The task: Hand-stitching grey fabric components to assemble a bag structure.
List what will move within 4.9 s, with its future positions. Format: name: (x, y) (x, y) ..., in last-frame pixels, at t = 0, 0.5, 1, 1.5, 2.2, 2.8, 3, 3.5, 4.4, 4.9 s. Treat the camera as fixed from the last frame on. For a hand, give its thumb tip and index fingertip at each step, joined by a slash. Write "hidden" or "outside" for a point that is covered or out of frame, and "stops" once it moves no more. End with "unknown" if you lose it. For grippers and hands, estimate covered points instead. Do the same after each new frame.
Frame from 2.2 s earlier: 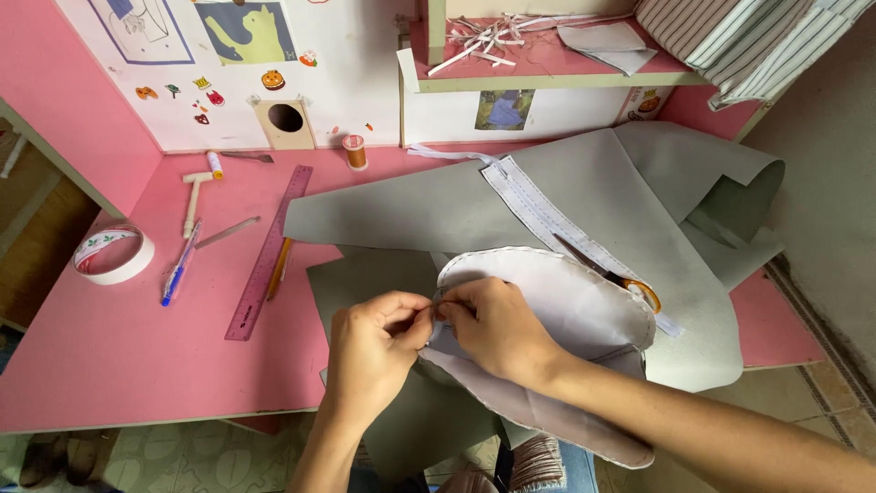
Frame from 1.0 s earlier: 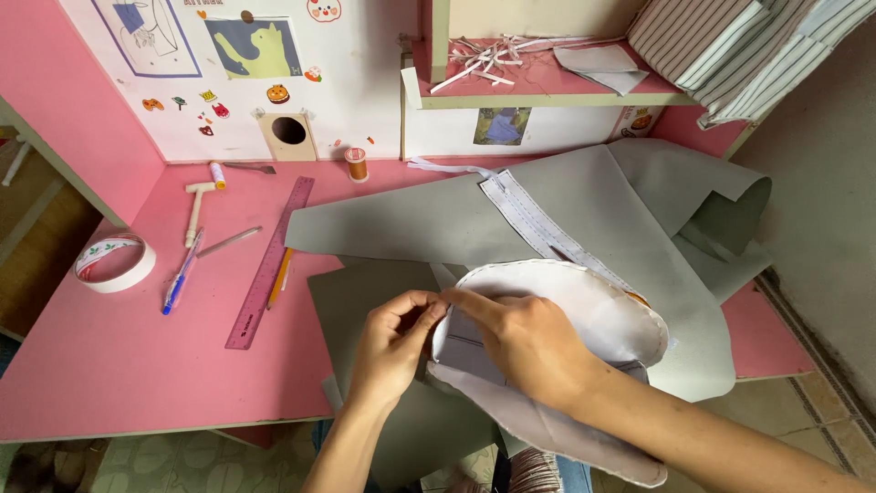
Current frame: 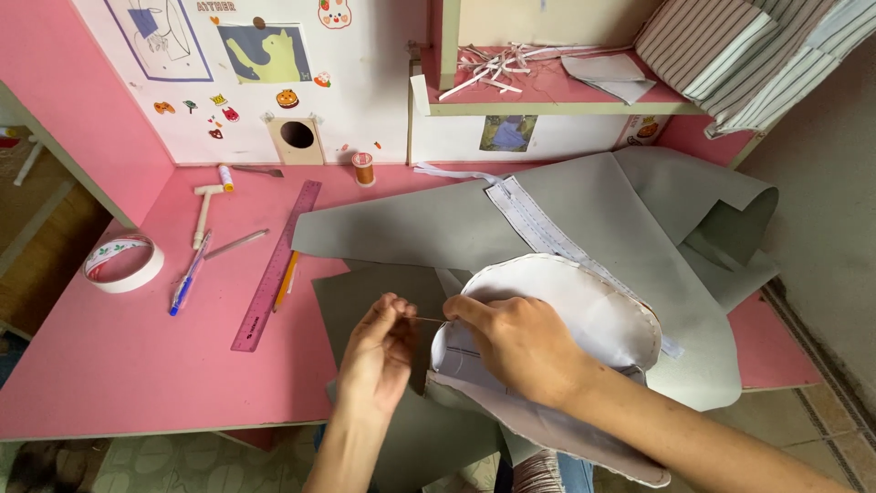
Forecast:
grey fabric bag with white lining: (554, 362) (555, 356) (548, 348) (556, 359) (550, 375) (552, 371) (548, 370) (543, 378) (539, 355) (539, 355)
sewing needle with thread: (408, 315) (311, 281) (321, 297) (438, 293) (441, 343) (443, 341) (441, 338) (434, 344) (448, 319) (386, 305)
left hand: (389, 305)/(391, 302) (313, 286)/(322, 291) (318, 290)/(332, 295) (427, 295)/(438, 283) (428, 330)/(436, 348) (429, 329)/(436, 344) (427, 330)/(432, 342) (429, 352)/(424, 340) (404, 321)/(407, 315) (388, 310)/(395, 314)
right hand: (476, 322)/(449, 311) (471, 318)/(451, 311) (462, 312)/(446, 308) (444, 307)/(435, 312) (454, 342)/(440, 354) (453, 340)/(446, 358) (456, 340)/(459, 366) (460, 342)/(448, 368) (454, 325)/(457, 343) (391, 322)/(390, 323)

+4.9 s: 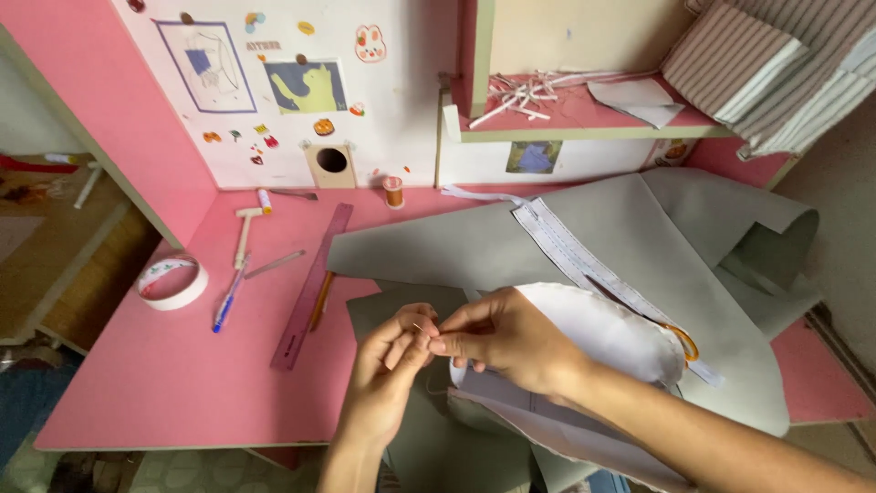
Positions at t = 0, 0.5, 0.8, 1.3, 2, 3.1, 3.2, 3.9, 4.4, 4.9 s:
grey fabric bag with white lining: (572, 381) (585, 382) (657, 414) (715, 423) (754, 440) (724, 436) (716, 430) (627, 407) (563, 376) (558, 375)
sewing needle with thread: (423, 330) (419, 346) (513, 367) (606, 385) (661, 399) (650, 391) (642, 391) (519, 360) (459, 349) (451, 346)
left hand: (425, 336)/(431, 339) (420, 343)/(433, 340) (505, 365)/(521, 363) (612, 388)/(610, 326) (660, 403)/(669, 356) (639, 392)/(645, 387) (629, 386)/(636, 387) (512, 356)/(516, 358) (448, 355)/(446, 335) (442, 355)/(449, 357)
right hand: (429, 347)/(427, 348) (462, 383)/(470, 382) (558, 414)/(580, 393) (647, 439)/(673, 407) (679, 455)/(709, 420) (627, 398)/(614, 385) (621, 398)/(602, 382) (518, 366)/(509, 369) (480, 353)/(477, 362) (466, 352)/(470, 377)

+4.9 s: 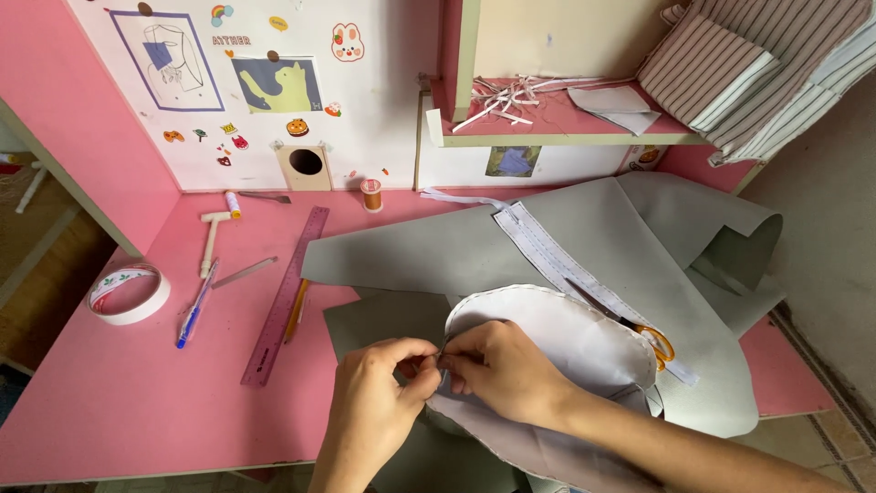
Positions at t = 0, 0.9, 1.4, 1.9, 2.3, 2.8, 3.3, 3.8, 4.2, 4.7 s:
grey fabric bag with white lining: (550, 383) (560, 387) (547, 375) (554, 395) (551, 404) (556, 412) stops
sewing needle with thread: (439, 357) (460, 344) (493, 378) (450, 366) (445, 372) (443, 373) (442, 371) (442, 366) (438, 373) (446, 374)
left hand: (431, 367)/(438, 369) (445, 356)/(451, 356) (426, 355)/(436, 360) (448, 377)/(441, 360) (429, 374)/(432, 374) (428, 372)/(429, 374) (427, 375)/(427, 377) (438, 375)/(437, 387) (432, 374)/(433, 374) (431, 371)/(433, 376)
right hand: (456, 363)/(460, 390) (467, 346)/(466, 355) (500, 381)/(509, 399) (459, 362)/(451, 380) (451, 368)/(460, 399) (451, 371)/(447, 392) (451, 368)/(446, 390) (455, 364)/(451, 386) (462, 366)/(449, 384) (458, 370)/(452, 398)

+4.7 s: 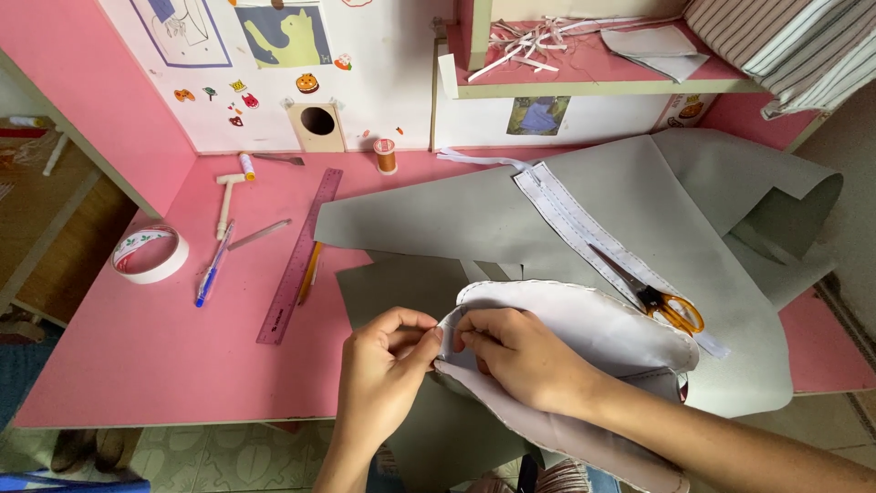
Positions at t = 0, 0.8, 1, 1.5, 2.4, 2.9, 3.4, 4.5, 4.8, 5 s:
grey fabric bag with white lining: (572, 379) (575, 372) (572, 379) (577, 373) (572, 370) (571, 371) (578, 368) (588, 369) (596, 372) (593, 376)
sewing needle with thread: (453, 337) (454, 328) (456, 334) (455, 327) (442, 316) (437, 316) (335, 277) (461, 349) (468, 342) (453, 326)
left hand: (437, 333)/(440, 339) (445, 342)/(452, 337) (444, 339)/(448, 338) (449, 327)/(457, 319) (429, 310)/(437, 309) (426, 308)/(424, 322) (342, 292)/(345, 289) (447, 348)/(461, 344) (452, 342)/(467, 337) (443, 326)/(453, 317)
right hand: (466, 333)/(459, 362) (463, 331)/(456, 359) (462, 340)/(469, 369) (467, 332)/(476, 349) (471, 316)/(457, 315) (498, 331)/(457, 318) (488, 334)/(466, 323) (466, 360)/(482, 341) (478, 366)/(496, 348) (480, 349)/(471, 325)

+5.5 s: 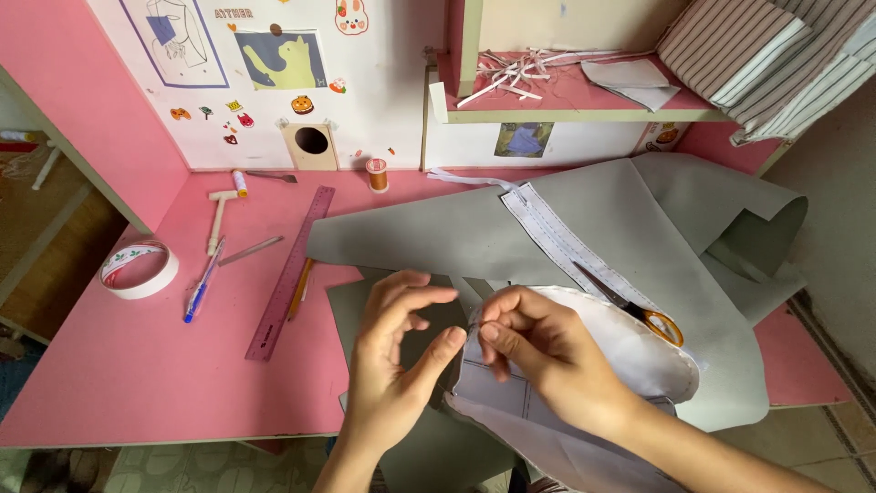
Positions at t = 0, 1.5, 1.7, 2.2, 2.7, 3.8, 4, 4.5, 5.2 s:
grey fabric bag with white lining: (575, 383) (573, 402) (583, 408) (582, 399) (577, 391) (585, 393) (585, 397) stops
sewing needle with thread: (475, 326) (458, 363) (460, 361) (457, 364) (408, 323) (465, 375) (469, 377) (469, 378) (473, 353)
left hand: (460, 335)/(448, 312) (443, 368)/(447, 368) (458, 374)/(462, 371) (459, 370)/(445, 351) (412, 336)/(424, 329) (453, 375)/(461, 375) (456, 375)/(464, 378) (454, 375)/(461, 381) (434, 389)/(455, 371)
right hand: (486, 331)/(481, 336) (474, 362)/(465, 378) (475, 358)/(467, 378) (513, 382)/(461, 370) (423, 332)/(422, 349) (476, 392)/(471, 366) (476, 396)/(471, 368) (474, 397)/(469, 368) (479, 384)/(475, 344)

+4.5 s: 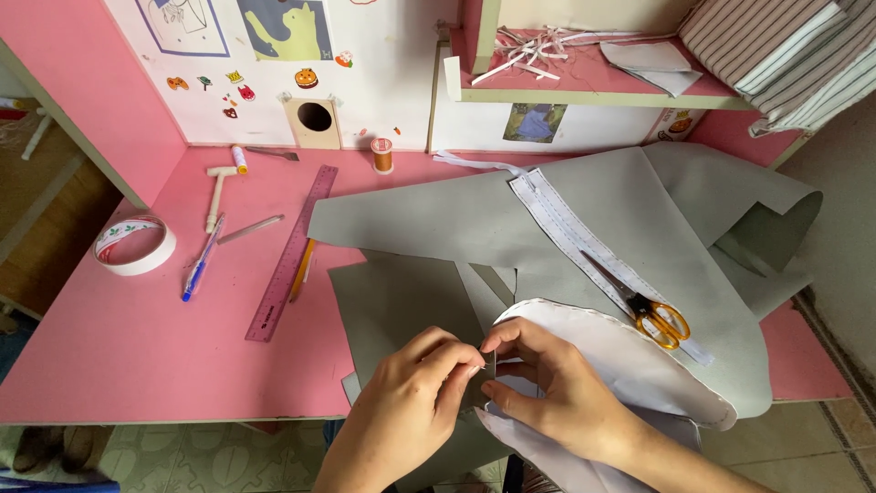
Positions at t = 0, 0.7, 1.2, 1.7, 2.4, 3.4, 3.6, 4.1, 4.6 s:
sewing needle with thread: (483, 367) (484, 341) (491, 346) (485, 339) (478, 332) (485, 340) (485, 340) (476, 338) (487, 347)
left hand: (468, 364)/(474, 370) (444, 377)/(466, 359) (476, 351)/(492, 338) (471, 334)/(492, 333) (462, 326)/(479, 327) (463, 341)/(480, 334) (465, 342)/(483, 332) (454, 335)/(470, 329) (468, 341)/(485, 338)
right hand: (486, 386)/(482, 357) (491, 373)/(489, 333) (487, 368)/(490, 317) (485, 365)/(488, 309) (479, 360)/(504, 325) (490, 353)/(499, 334) (480, 362)/(492, 340) (477, 366)/(486, 346) (487, 379)/(491, 348)

